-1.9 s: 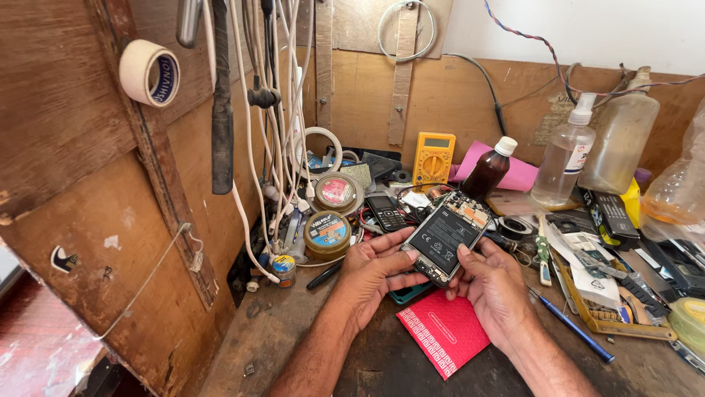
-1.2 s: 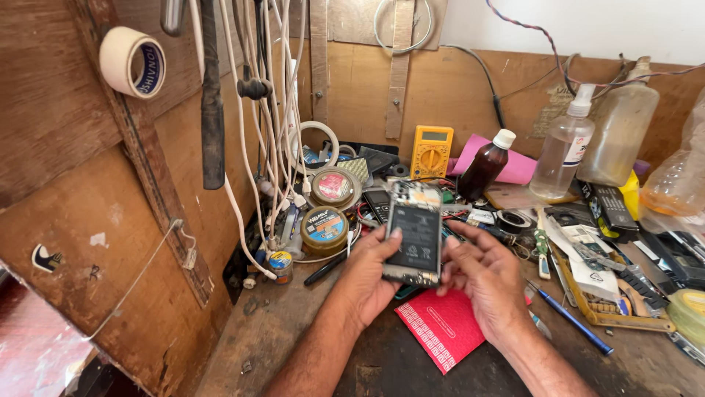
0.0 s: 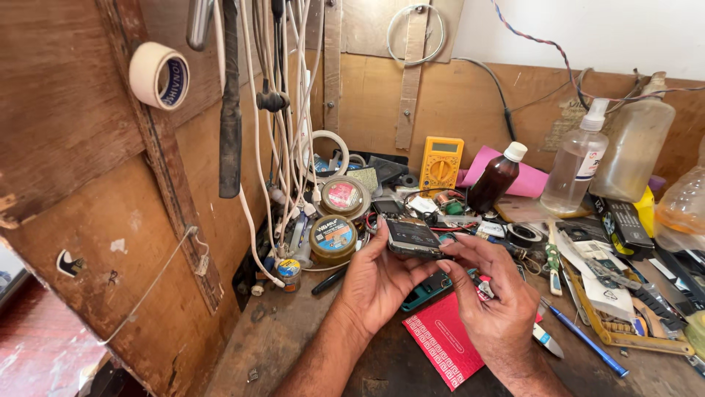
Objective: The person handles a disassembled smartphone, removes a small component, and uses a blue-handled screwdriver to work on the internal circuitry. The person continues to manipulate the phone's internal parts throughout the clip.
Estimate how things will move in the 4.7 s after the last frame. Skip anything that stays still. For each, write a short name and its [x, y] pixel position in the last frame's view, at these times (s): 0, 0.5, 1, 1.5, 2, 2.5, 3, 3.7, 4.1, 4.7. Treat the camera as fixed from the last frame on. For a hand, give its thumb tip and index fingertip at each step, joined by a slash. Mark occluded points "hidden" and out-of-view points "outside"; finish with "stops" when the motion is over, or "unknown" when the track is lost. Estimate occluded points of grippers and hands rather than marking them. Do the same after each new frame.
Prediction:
disassembled smartphone: [414, 238] [417, 241] [418, 241] [445, 233] [456, 230] [451, 233] [437, 223] [441, 230] stops
left hand: [378, 219]/[414, 219] [382, 221]/[423, 225] [383, 221]/[427, 227] [411, 207]/[450, 216] [420, 212]/[454, 216] [417, 214]/[452, 218] [405, 204]/[440, 208] [409, 210]/[443, 214] stops
right hand: [448, 264]/[462, 235] [452, 265]/[469, 237] [456, 266]/[470, 240] [471, 258]/[487, 240] [487, 251]/[495, 238] [481, 253]/[488, 242] [592, 271]/[594, 267] [574, 318]/[572, 308] [576, 325]/[566, 306] [561, 270]/[568, 271]

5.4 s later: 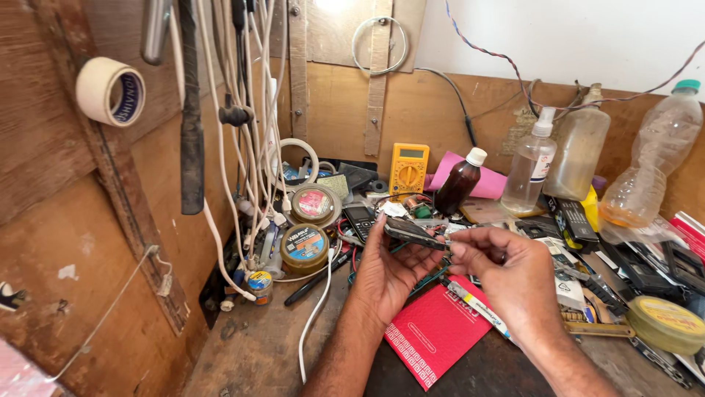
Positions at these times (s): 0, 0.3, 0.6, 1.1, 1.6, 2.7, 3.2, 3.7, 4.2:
thin metal pick: [444, 241] [444, 247] hidden hidden hidden hidden hidden [421, 253] [427, 254]
right hand: [458, 249]/[455, 241] [454, 248]/[457, 244] [451, 254]/[447, 237] [448, 257]/[441, 241] [447, 259]/[441, 244] [447, 264]/[437, 250] [444, 256]/[437, 248] [438, 257]/[435, 251] [442, 258]/[440, 247]

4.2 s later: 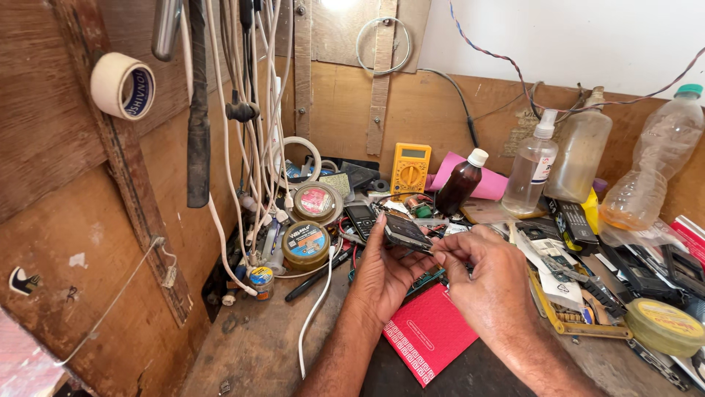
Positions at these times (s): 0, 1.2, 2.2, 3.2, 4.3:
disassembled smartphone: [405, 233] [405, 232] [409, 233] [412, 240] [374, 230]
thin metal pick: [430, 253] hidden [495, 270] [496, 282] hidden
left hand: [378, 215]/[409, 222] [379, 215]/[408, 219] [379, 218]/[418, 218] [390, 216]/[425, 218] [335, 205]/[387, 205]
right hand: [444, 258]/[443, 246] [438, 252]/[435, 245] [504, 280]/[507, 275] [505, 292]/[511, 288] [496, 306]/[502, 288]

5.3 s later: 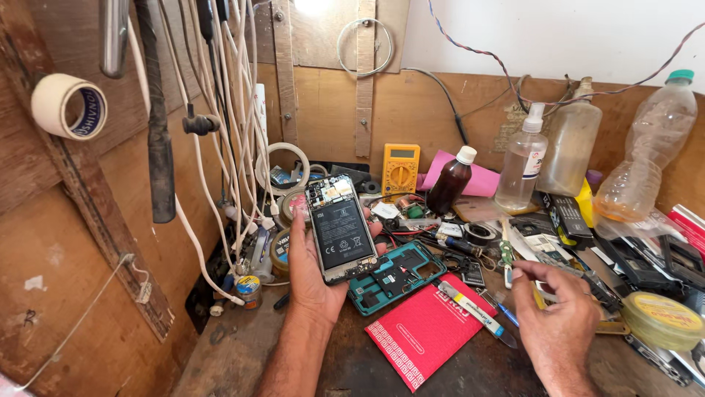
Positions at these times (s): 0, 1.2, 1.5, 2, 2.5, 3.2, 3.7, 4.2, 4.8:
disassembled smartphone: [340, 229] [349, 240] [345, 240] [345, 241] [345, 241] [348, 243] stops
small black phone speaker module: [448, 291] [448, 291] [448, 291] [448, 291] [451, 299] [465, 303] [453, 305] [450, 299] [452, 296]
left hand: [295, 209]/[349, 201] [306, 216]/[359, 210] [301, 217]/[354, 208] [302, 217]/[355, 212] [305, 217]/[358, 213] [307, 218]/[360, 215] [309, 218]/[363, 218] stops
right hand: [519, 273]/[522, 264] [572, 276]/[596, 254] [552, 274]/[564, 260] [460, 309]/[471, 284] [472, 314]/[481, 299] [490, 305]/[489, 298] [462, 322]/[470, 306] [465, 311]/[473, 299] [461, 306]/[467, 296]

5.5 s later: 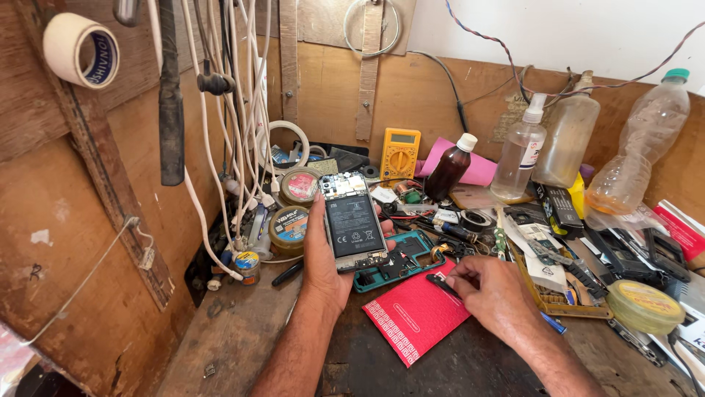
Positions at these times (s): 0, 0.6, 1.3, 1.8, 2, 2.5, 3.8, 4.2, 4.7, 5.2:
small black phone speaker module: [443, 285] [453, 280] [457, 284] [452, 280] [450, 281] [455, 280] [431, 246] [428, 246] [422, 244] [365, 263]
right hand: [448, 280]/[453, 278] [448, 279]/[455, 271] [466, 270]/[463, 268] [452, 289]/[460, 278] [455, 288]/[461, 274] [461, 289]/[458, 274] [446, 251]/[428, 245] [438, 262]/[427, 253] [434, 256]/[421, 254] [385, 278]/[380, 256]

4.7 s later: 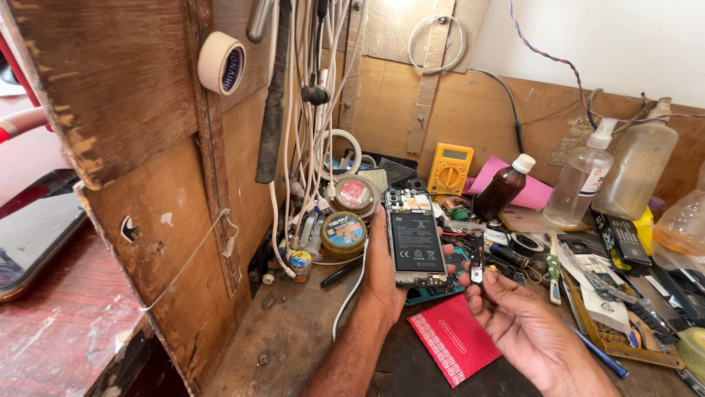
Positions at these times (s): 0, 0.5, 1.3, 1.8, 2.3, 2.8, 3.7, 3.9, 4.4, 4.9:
small black phone speaker module: [477, 262] [423, 275] [418, 277] [475, 246] [467, 254] [447, 273] [428, 273] stops
left hand: [374, 209]/[428, 215] [368, 211]/[425, 216] [374, 210]/[429, 222] [373, 209]/[427, 217] [373, 209]/[426, 218] [373, 213]/[427, 220] [376, 210]/[426, 215] [377, 210]/[426, 214] [420, 230]/[428, 222] [415, 235]/[425, 222]
right hand: [489, 276]/[475, 272] [442, 292]/[438, 269] [439, 294]/[432, 269] [479, 262]/[473, 256] [472, 268]/[472, 232] [470, 266]/[467, 264] [457, 266]/[457, 266] [452, 268]/[453, 267] [447, 270]/[453, 271] [448, 270]/[462, 270]

